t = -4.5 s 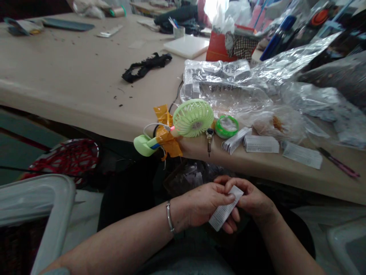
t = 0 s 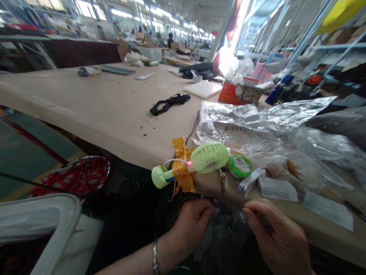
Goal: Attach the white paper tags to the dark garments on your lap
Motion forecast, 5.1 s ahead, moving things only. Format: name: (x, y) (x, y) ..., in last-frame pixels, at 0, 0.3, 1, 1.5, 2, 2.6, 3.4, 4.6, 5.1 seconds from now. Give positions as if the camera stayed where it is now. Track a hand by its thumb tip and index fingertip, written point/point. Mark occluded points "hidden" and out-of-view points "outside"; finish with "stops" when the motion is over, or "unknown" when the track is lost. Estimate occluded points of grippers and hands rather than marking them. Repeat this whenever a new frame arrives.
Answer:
white paper tag: hidden hidden (253, 195) (244, 228) (246, 236) (247, 239) (239, 242) (236, 241) (244, 264)
white paper tag: hidden hidden hidden hidden (274, 211) (247, 243) hidden hidden hidden
left hand: (212, 209)/(216, 217) (205, 216)/(210, 213) (231, 231)/(233, 239) (249, 213)/(254, 218) (251, 219)/(257, 226) (262, 226)/(260, 232) (246, 225)/(249, 233) (248, 227)/(245, 234) (256, 247)/(259, 264)
right hand: (248, 208)/(245, 208) (247, 173)/(245, 164) (259, 209)/(253, 206) (267, 217)/(268, 199) (277, 227)/(270, 222) (257, 254)/(246, 253) (312, 230)/(310, 217) (243, 257)/(233, 250) (256, 259)/(241, 232)

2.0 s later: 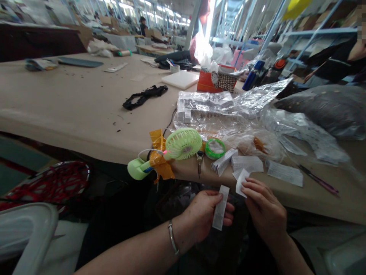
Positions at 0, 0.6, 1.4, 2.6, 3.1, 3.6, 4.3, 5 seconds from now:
white paper tag: (221, 208) (220, 210) (216, 215) (211, 214) (217, 230) (214, 233) (202, 221) (198, 203)
white paper tag: (242, 183) (219, 213) hidden hidden hidden hidden hidden hidden
left hand: (224, 193)/(230, 198) (230, 196)/(230, 202) (221, 200)/(224, 206) (220, 200)/(219, 206) (226, 214)/(229, 227) (226, 221)/(225, 230) (214, 209)/(214, 217) (202, 199)/(205, 208)
right hand: (244, 195)/(238, 193) (228, 220)/(220, 221) (272, 193)/(272, 184) (218, 225)/(209, 221) (226, 223)/(217, 206) (221, 224)/(213, 211) (211, 209)/(207, 196) (202, 194)/(204, 199)

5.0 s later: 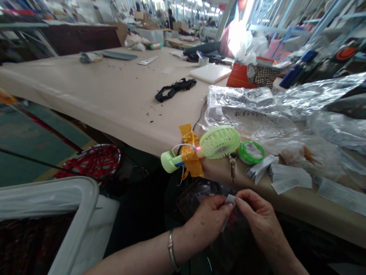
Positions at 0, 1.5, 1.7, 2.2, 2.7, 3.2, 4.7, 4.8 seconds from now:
white paper tag: (229, 207) (233, 192) hidden hidden hidden hidden hidden hidden
white paper tag: hidden hidden hidden (261, 182) (253, 213) (255, 222) (248, 219) (248, 219)
white paper tag: hidden hidden hidden hidden (277, 183) (264, 213) hidden hidden
left hand: (235, 205)/(238, 215) (228, 188)/(233, 199) (224, 195)/(229, 194) (243, 204)/(246, 210) (258, 196)/(264, 203) (272, 204)/(270, 209) (255, 207)/(256, 214) (258, 208)/(257, 216)
right hand: (235, 199)/(236, 204) (238, 196)/(237, 191) (254, 195)/(254, 187) (265, 198)/(258, 193) (278, 201)/(279, 188) (272, 231)/(263, 229) (339, 220)/(331, 211) (345, 224)/(337, 216)

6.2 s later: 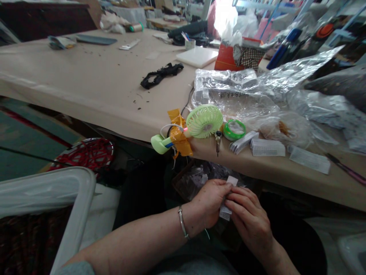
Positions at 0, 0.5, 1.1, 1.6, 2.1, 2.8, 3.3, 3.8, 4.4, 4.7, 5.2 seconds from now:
white paper tag: (228, 198) (229, 204) (231, 215) (226, 210) (218, 198) (215, 174) (216, 164) (217, 160) (217, 160) hidden hidden
left hand: (239, 186)/(235, 191) (240, 189)/(242, 198) (249, 206)/(246, 216) (243, 202)/(239, 211) (233, 192)/(230, 196) (221, 174)/(221, 185) (213, 162)/(216, 169) (213, 159)/(216, 167) (213, 158)/(217, 167) (209, 168)/(213, 173) (220, 175)/(222, 180)
right hand: (233, 207)/(223, 205) (241, 188)/(240, 189) (243, 212)/(229, 195) (235, 202)/(226, 186) (228, 193)/(225, 178) (219, 172)/(219, 176) (219, 163)/(219, 166) (219, 160)/(219, 163) (220, 161)/(219, 163) (234, 166)/(232, 160) (242, 162)/(238, 159)

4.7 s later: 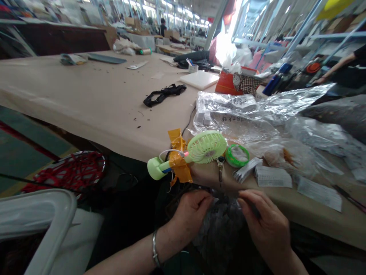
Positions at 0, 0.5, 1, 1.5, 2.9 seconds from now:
white paper tag: hidden (246, 180) (242, 216) (238, 223) (235, 223)
left hand: (211, 199)/(216, 205) (223, 208)/(226, 214) (247, 202)/(251, 208) (242, 207)/(247, 213) (241, 208)/(244, 213)
right hand: (240, 200)/(238, 193) (249, 194)/(244, 190) (263, 215)/(261, 201) (272, 200)/(269, 197) (289, 214)/(298, 197)

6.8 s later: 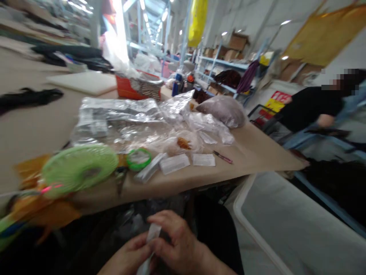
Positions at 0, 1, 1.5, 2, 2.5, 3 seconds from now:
white paper tag: (150, 246) (138, 257) (130, 247) (124, 215) (124, 207) (123, 204)
right hand: (153, 246)/(149, 220) (152, 234)/(152, 215) (136, 225)/(142, 226) (125, 213)/(133, 215) (126, 207)/(129, 209) (127, 204)/(128, 206)

